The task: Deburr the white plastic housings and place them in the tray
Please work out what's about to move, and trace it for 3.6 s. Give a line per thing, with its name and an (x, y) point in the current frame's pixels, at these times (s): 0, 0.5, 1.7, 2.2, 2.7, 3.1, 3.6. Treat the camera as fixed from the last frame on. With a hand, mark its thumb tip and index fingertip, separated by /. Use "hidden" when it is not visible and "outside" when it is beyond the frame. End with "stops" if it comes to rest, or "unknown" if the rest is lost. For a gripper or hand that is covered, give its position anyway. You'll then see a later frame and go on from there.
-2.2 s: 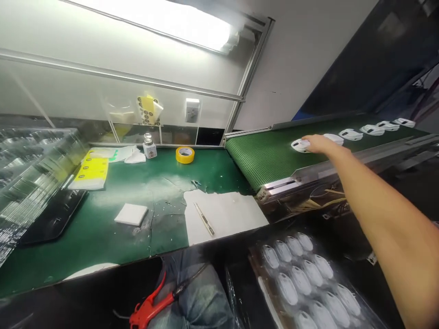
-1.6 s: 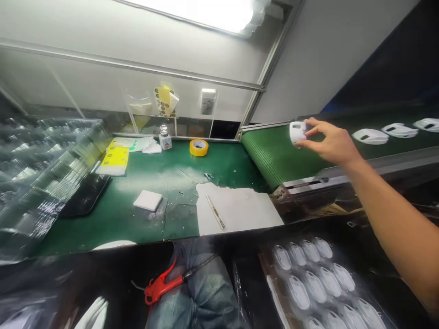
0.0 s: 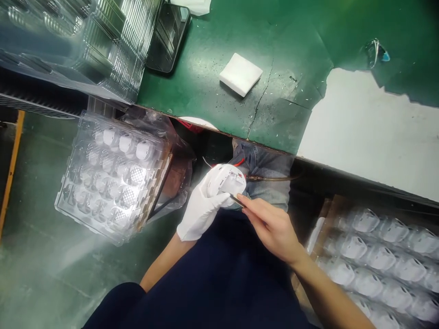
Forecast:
white plastic housing: (227, 184) (226, 183) (224, 186) (225, 188) (234, 190) (218, 181) (223, 187)
utility knife: (241, 203) (241, 205) (237, 209) (260, 190) (260, 188) (248, 194) (234, 203)
left hand: (234, 193)/(228, 165) (233, 193)/(222, 163) (230, 195)/(220, 168) (224, 186)/(224, 167) (249, 211)/(229, 169) (206, 171)/(219, 166) (227, 188)/(222, 170)
right hand: (247, 210)/(233, 195) (245, 211)/(231, 196) (243, 215)/(227, 199) (253, 193)/(250, 187) (240, 193)/(251, 188) (245, 201)/(236, 191) (235, 206)/(235, 220)

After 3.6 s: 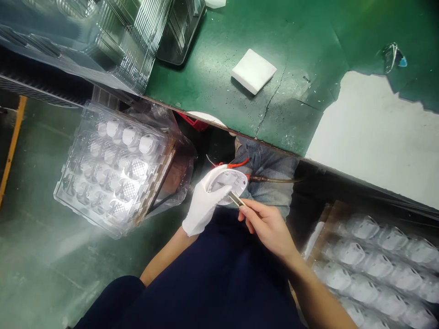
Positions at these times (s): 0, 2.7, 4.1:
white plastic housing: (228, 185) (194, 179) (184, 176)
utility knife: (238, 202) (320, 135) (328, 123)
orange air blow gun: (238, 169) (238, 169) (243, 204)
left hand: (234, 186)/(228, 167) (192, 193)/(191, 156) (182, 168)/(185, 167)
right hand: (240, 205)/(238, 219) (307, 137)/(317, 121) (267, 198)/(266, 200)

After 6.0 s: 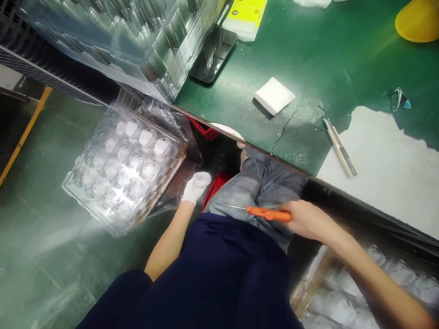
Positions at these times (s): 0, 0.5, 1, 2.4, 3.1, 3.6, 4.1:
white plastic housing: hidden (205, 184) (203, 174) (254, 198) (258, 205) (258, 211) (252, 205)
orange air blow gun: hidden (270, 208) (243, 187) (260, 180) stops

